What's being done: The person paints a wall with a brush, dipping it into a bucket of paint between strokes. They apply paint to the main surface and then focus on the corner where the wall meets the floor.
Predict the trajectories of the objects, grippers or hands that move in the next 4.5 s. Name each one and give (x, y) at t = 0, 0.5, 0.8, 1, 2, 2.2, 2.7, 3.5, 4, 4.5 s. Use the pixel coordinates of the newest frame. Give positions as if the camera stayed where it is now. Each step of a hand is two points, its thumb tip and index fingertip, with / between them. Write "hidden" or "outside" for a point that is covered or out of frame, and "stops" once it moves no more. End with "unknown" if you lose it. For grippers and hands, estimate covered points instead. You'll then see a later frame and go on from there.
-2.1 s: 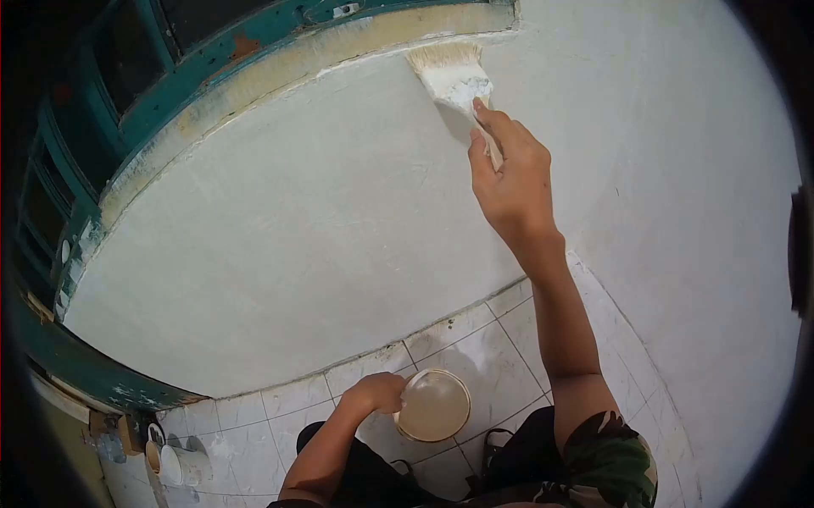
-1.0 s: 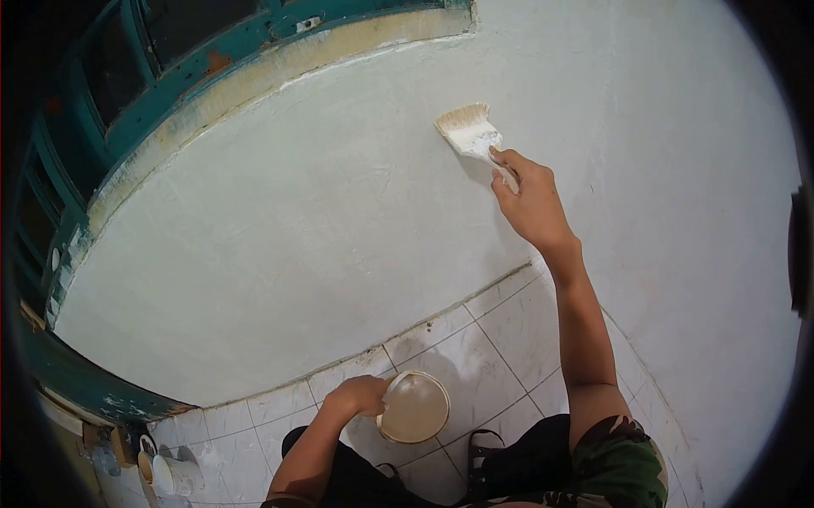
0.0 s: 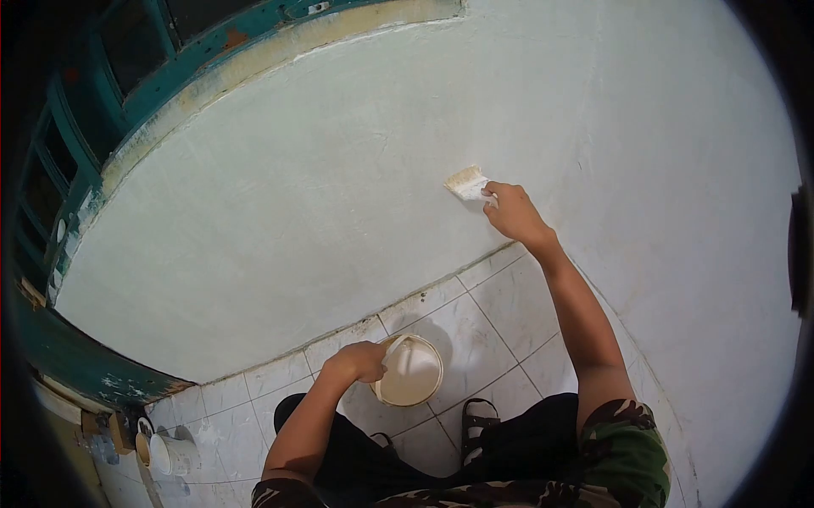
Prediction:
white paintbrush: (473, 188) (477, 189) (473, 193) (468, 179) (459, 104) (462, 109) (478, 118) (505, 59) (502, 43) (493, 78)
right hand: (489, 204)/(487, 193) (498, 196)/(494, 184) (495, 195)/(490, 187) (490, 182)/(487, 174) (479, 130)/(482, 118) (483, 137)/(486, 126) (506, 138)/(506, 124) (526, 89)/(527, 76) (517, 72)/(519, 57) (506, 112)/(508, 95)

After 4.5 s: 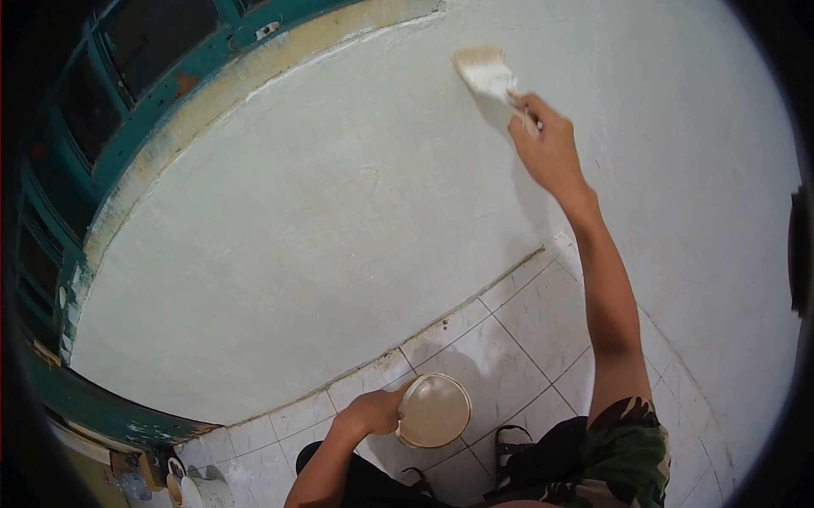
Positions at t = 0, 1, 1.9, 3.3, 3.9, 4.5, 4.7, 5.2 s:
white paintbrush: (492, 80) (492, 162) (498, 284) (422, 413) (420, 408) (425, 401) (434, 391) (486, 289)
small white paint bucket with cream rim: (434, 410) (432, 411) (429, 410) (411, 415) (403, 417) (406, 413) (410, 411) (422, 408)
left hand: (405, 417)/(395, 409) (399, 417)/(392, 407) (399, 418)/(392, 408) (383, 413)/(377, 412) (378, 415)/(372, 415) (376, 411)/(370, 410) stops
right hand: (515, 121)/(513, 99) (522, 181)/(521, 164) (508, 299)/(508, 288) (443, 413)/(431, 412) (442, 414)/(433, 410) (443, 389)/(451, 389) (454, 376)/(461, 380) (515, 295)/(509, 300)

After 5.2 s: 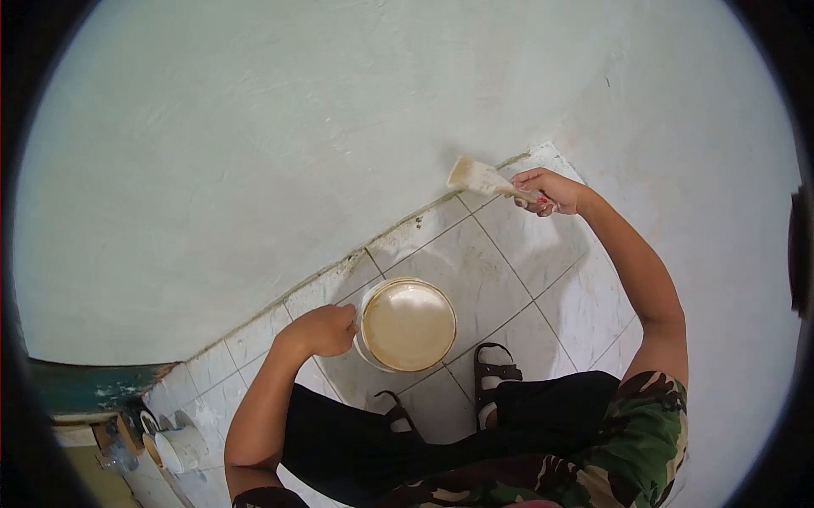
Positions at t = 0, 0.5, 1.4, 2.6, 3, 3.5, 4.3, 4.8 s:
white paintbrush: (488, 182) (519, 164) (536, 153) (545, 144) (562, 112) (562, 97) (541, 151) (577, 96)
small white paint bucket with cream rim: (407, 325) (411, 324) (415, 323) (427, 319) (422, 320) (422, 319) (420, 319) (427, 319)
left hand: (357, 328)/(344, 327) (359, 329)/(346, 326) (364, 329)/(352, 324) (384, 325)/(371, 320) (378, 326)/(365, 320) (371, 324)/(359, 321) (370, 326)/(358, 323) (381, 329)/(366, 324)
right hand: (522, 192)/(515, 198) (538, 175)/(534, 183) (552, 161)/(548, 169) (562, 153)/(559, 161) (583, 126)/(581, 136) (576, 119)/(570, 123) (555, 162)/(552, 171) (594, 110)/(589, 118)

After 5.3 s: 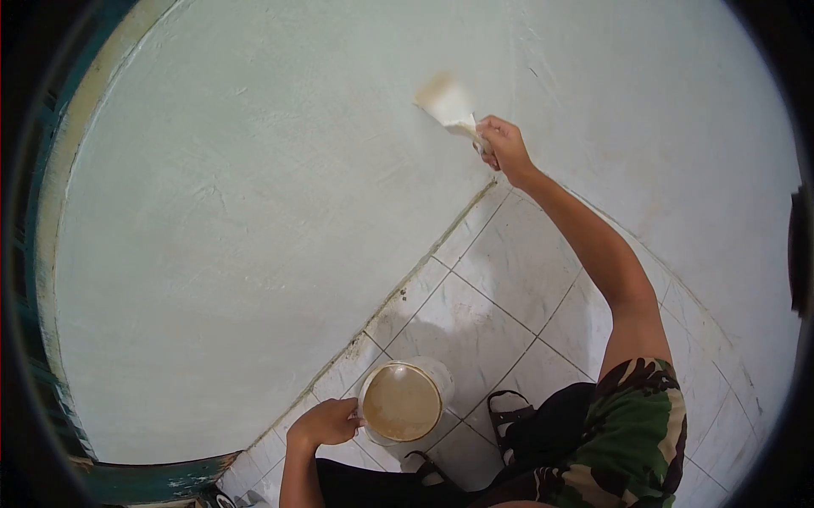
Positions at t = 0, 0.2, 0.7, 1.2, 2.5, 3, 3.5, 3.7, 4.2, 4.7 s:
white paintbrush: (453, 110) (460, 123) (456, 142) (395, 380) (395, 389) (382, 401) (385, 412) (403, 405) (411, 190) (449, 151)
small white paint bucket with cream rim: (403, 400) (402, 400) (396, 403) (375, 410) (359, 420) (362, 414) (376, 415) (383, 415) (391, 411) (394, 411)
left hand: (364, 422)/(351, 420) (363, 421)/(349, 418) (358, 422)/(349, 417) (345, 415)/(340, 411) (338, 419)/(335, 413) (338, 416)/(333, 411) (343, 419)/(339, 409) (345, 420)/(339, 411) (352, 423)/(343, 417) (355, 424)/(345, 417)
right hand: (478, 127)/(476, 133) (485, 137)/(483, 144) (489, 151)/(490, 160) (410, 354)/(420, 353) (414, 396)/(408, 389) (400, 403)/(399, 397) (405, 405)/(411, 395) (426, 391)/(437, 395) (461, 193)/(458, 208) (493, 160)/(488, 173)

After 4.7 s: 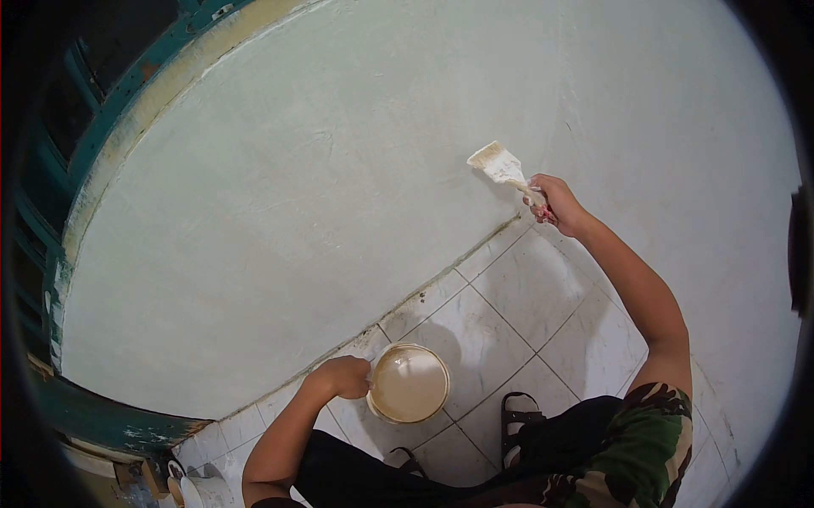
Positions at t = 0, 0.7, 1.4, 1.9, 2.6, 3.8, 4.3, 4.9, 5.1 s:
white paintbrush: (504, 169) (494, 163) (474, 97) (493, 221) (495, 61) (480, 9) (494, 187) (502, 80) (509, 13)
right hand: (533, 181)/(528, 190) (523, 177)/(516, 184) (500, 120)/(494, 127) (507, 223)/(506, 231) (525, 86)/(522, 94) (515, 38)/(512, 48) (514, 200)/(513, 209) (531, 104)/(528, 113) (533, 48)/(528, 50)

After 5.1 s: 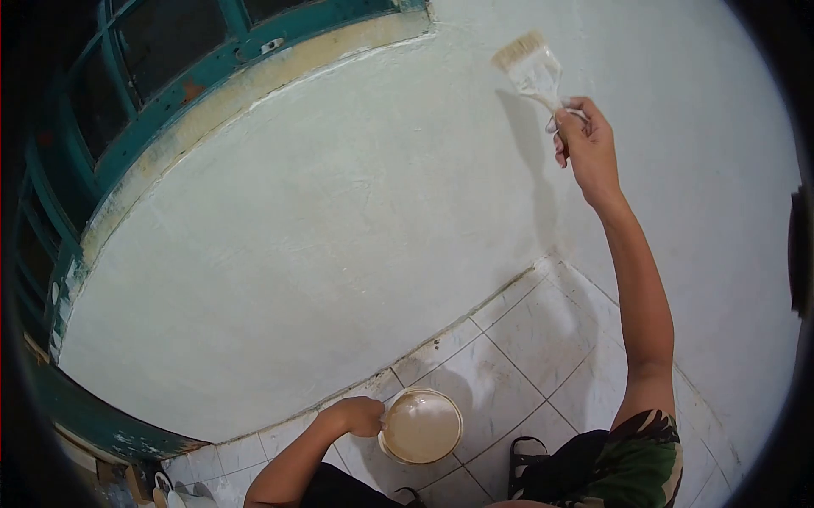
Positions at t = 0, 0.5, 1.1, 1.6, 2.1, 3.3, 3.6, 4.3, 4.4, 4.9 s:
white paintbrush: (537, 76) (474, 17) (476, 29) (494, 48) (480, 33) (470, 33) (468, 24) (470, 31) (471, 33) (467, 39)
right hand: (557, 111)/(552, 112) (496, 56)/(499, 34) (504, 64)/(501, 42) (526, 90)/(523, 69) (516, 72)/(502, 48) (506, 74)/(488, 52) (506, 61)/(489, 37) (491, 60)/(491, 53) (493, 63)/(495, 57) (492, 68)/(493, 60)

